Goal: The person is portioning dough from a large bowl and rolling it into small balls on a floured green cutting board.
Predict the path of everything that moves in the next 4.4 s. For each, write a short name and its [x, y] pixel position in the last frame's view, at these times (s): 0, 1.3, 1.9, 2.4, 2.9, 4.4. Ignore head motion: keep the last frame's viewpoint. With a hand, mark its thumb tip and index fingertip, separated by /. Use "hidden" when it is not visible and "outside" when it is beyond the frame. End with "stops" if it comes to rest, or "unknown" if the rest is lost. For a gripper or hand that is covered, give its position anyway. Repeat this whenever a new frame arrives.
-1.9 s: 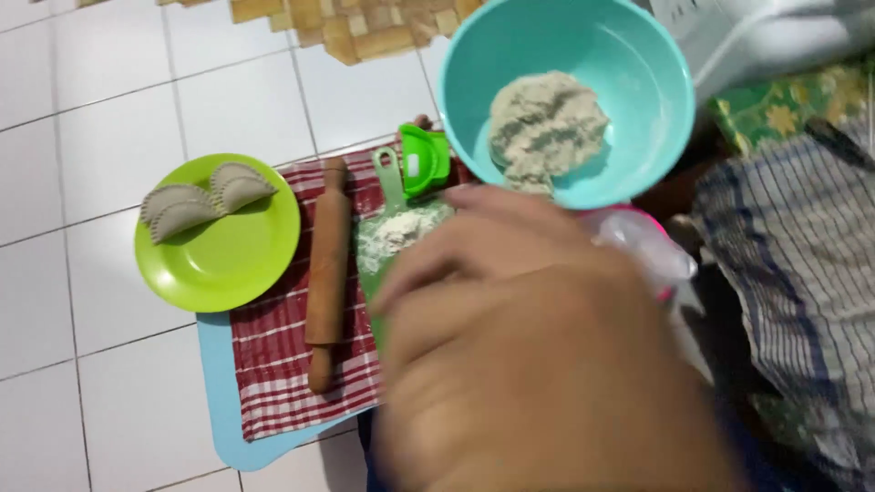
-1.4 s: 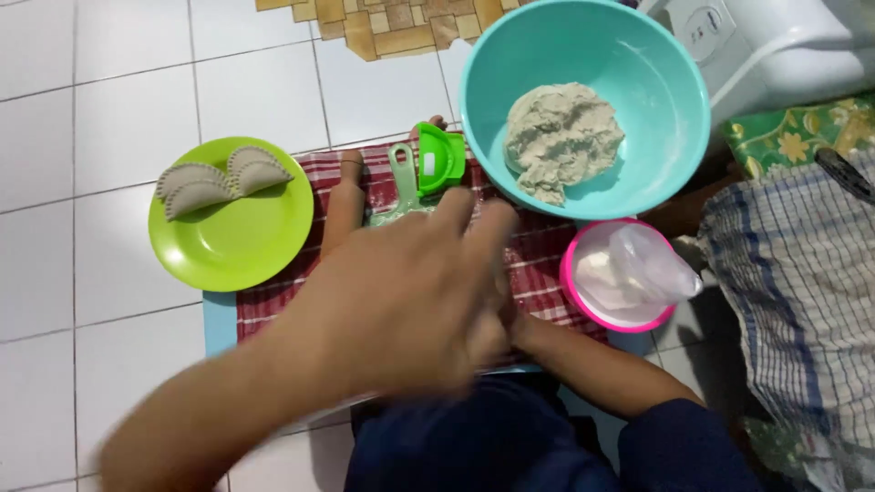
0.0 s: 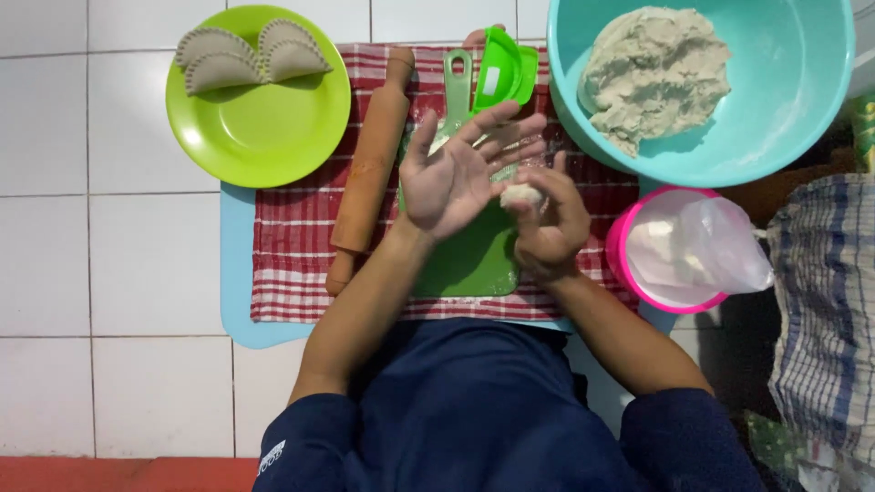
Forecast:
small dough ball: [521, 198] hidden [503, 219] [509, 225] [506, 199] [461, 180]
left hand: [425, 109]/[517, 100] [401, 107]/[503, 61] [488, 174]/[500, 158] [488, 178]/[485, 180] [495, 192]/[513, 175] [457, 150]/[480, 149]
right hand: [513, 204]/[527, 172] [467, 229]/[474, 200] [483, 209]/[488, 176] [485, 220]/[497, 177] [494, 210]/[516, 173] [454, 214]/[504, 149]

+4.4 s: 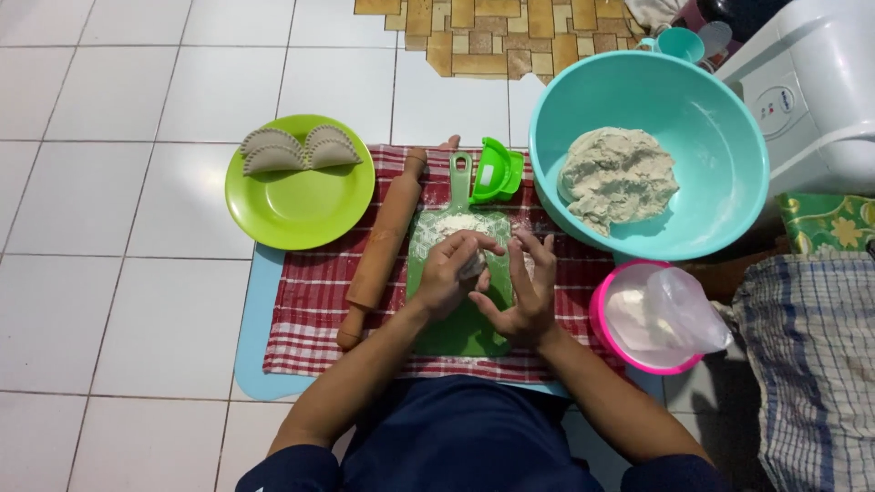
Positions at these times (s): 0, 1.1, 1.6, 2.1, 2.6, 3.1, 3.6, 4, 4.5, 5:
small dough ball: [472, 265] [491, 270] [497, 265] [494, 266] [489, 266] [480, 285] [469, 276] [460, 269] [476, 269] [529, 267]
left hand: [469, 241]/[488, 242] [507, 282]/[509, 269] [512, 286]/[511, 247] [506, 271]/[509, 251] [514, 280]/[510, 233] [492, 259]/[511, 258] [478, 246]/[481, 253] [464, 233]/[472, 255] [489, 259]/[502, 232] [479, 240]/[485, 226]
right hand: [465, 291]/[506, 239] [485, 273]/[493, 247] [492, 271]/[500, 245] [489, 266]/[504, 244] [485, 272]/[497, 251] [471, 289]/[481, 266] [480, 295]/[493, 255] [484, 291]/[493, 253] [470, 286]/[487, 244] [522, 283]/[529, 239]

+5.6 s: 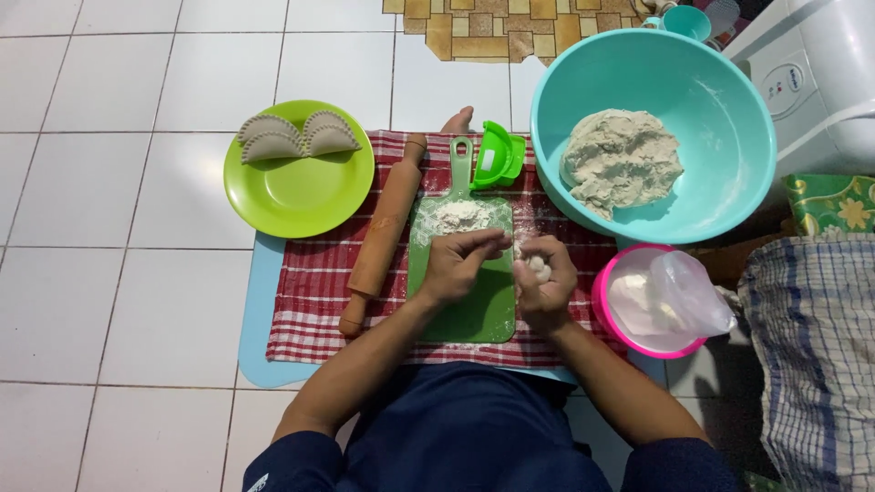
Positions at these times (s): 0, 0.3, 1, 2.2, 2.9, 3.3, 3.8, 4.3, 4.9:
small dough ball: [539, 268] [538, 282] [517, 286] [504, 259] [483, 251] [488, 250] [484, 256] [475, 275] [509, 263]
left hand: [498, 245]/[502, 231] [507, 262]/[500, 246] [498, 244]/[492, 217] [517, 276]/[517, 241] [505, 254]/[513, 248] [514, 269]/[515, 234] [509, 275]/[507, 237] [499, 286]/[497, 240] [482, 257]/[489, 222]
right hand: [519, 260]/[522, 250] [512, 265]/[515, 266] [490, 278]/[500, 275] [496, 263]/[509, 240] [481, 262]/[498, 231] [492, 261]/[495, 238] [492, 271]/[488, 249] [469, 287]/[474, 260] [488, 267]/[511, 242]

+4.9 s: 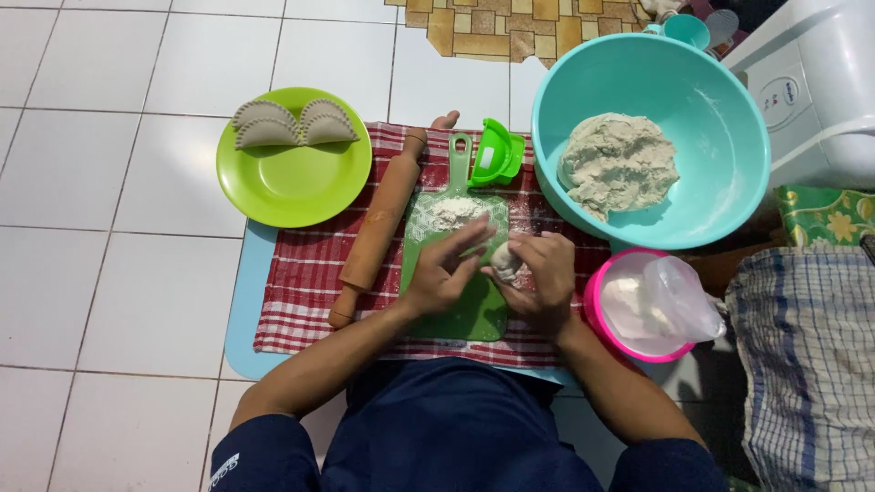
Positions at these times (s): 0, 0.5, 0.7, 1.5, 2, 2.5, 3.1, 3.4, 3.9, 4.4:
small dough ball: [505, 261] [499, 268] [487, 269] [473, 273] [460, 273] [457, 269] [459, 272] [460, 273] [470, 277] [457, 277]
left hand: [478, 255]/[486, 219] [494, 288]/[496, 237] [499, 296]/[501, 246] [489, 292]/[502, 262] [487, 281]/[486, 271] [481, 281]/[479, 271] [488, 287]/[482, 266] [479, 273]/[482, 262] [480, 267]/[490, 254] [461, 251]/[471, 269]
right hand: [483, 264]/[508, 240] [481, 289]/[503, 246] [479, 291]/[495, 249] [476, 280]/[479, 265] [456, 317]/[470, 267] [466, 320]/[476, 266] [470, 308]/[476, 260] [471, 304]/[475, 259] [476, 302]/[484, 254] [477, 298]/[482, 253]

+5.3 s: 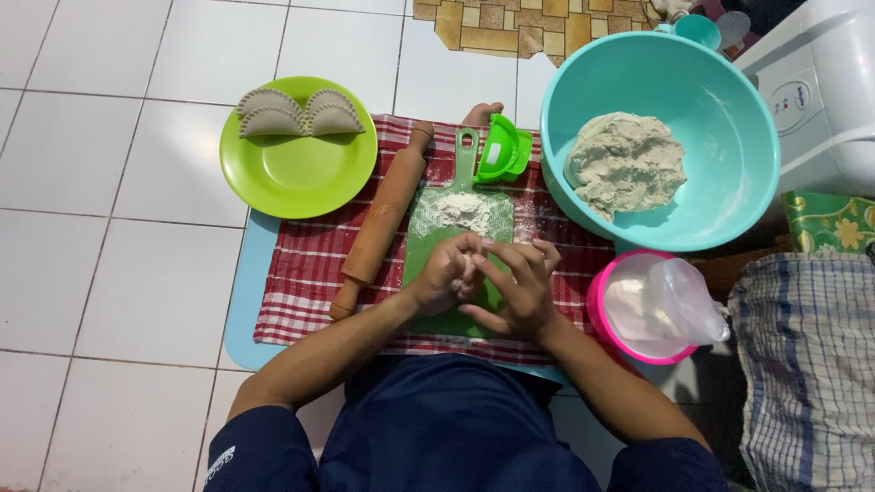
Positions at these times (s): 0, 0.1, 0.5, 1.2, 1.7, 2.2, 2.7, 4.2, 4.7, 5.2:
small dough ball: [458, 283] [463, 278] [466, 286] [486, 270] [486, 266] [483, 266] [487, 270] [463, 264] stops
left hand: [464, 252]/[479, 256] [451, 247]/[489, 247] [448, 261]/[489, 247] [501, 283]/[506, 266] [496, 272]/[503, 257] [496, 275]/[500, 271] [498, 297]/[503, 272] [488, 269]/[483, 267] [484, 266]/[474, 265] [490, 268]/[490, 262]
right hand: [458, 304]/[472, 255] [452, 306]/[468, 252] [461, 298]/[470, 272] [480, 278]/[485, 248] [479, 269]/[487, 244] [480, 268]/[486, 241] [481, 284]/[487, 247] [455, 297]/[475, 248] [496, 264]/[502, 268] [503, 252]/[505, 257]

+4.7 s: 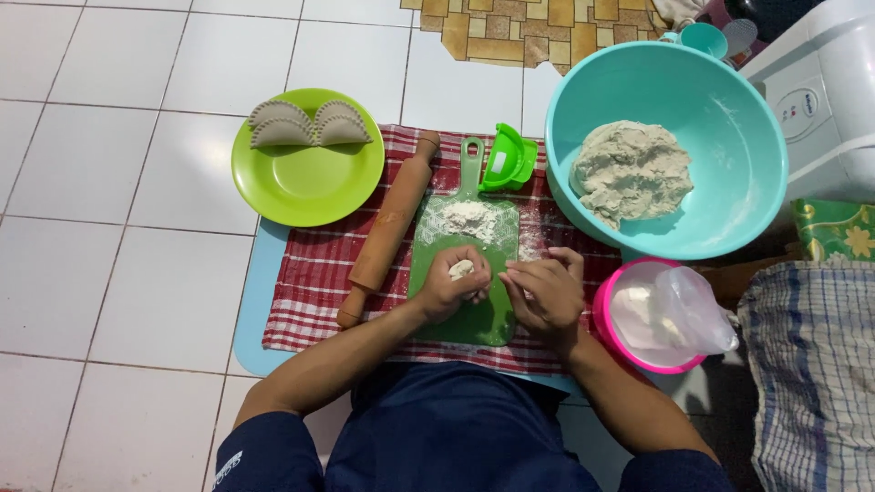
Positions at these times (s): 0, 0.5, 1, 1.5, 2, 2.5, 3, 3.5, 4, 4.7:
small dough ball: [462, 269] [466, 270] [474, 272] [475, 278] [471, 290] [484, 271] [480, 269] [468, 269] [469, 289] [462, 282]
left hand: [490, 273]/[481, 272] [496, 275]/[496, 270] [488, 275]/[496, 255] [490, 299]/[501, 255] [478, 264]/[504, 244] [488, 264]/[506, 245] [484, 256]/[499, 250] [476, 256]/[488, 246] [467, 273]/[509, 257] [458, 262]/[502, 267]
right hand: [502, 271]/[507, 275] [508, 259]/[510, 264] [476, 300]/[490, 258] [471, 294]/[474, 262] [470, 292]/[474, 264] [479, 285]/[487, 254] [480, 285]/[483, 258] [497, 282]/[505, 271] [486, 283]/[510, 254] [496, 270]/[496, 265]

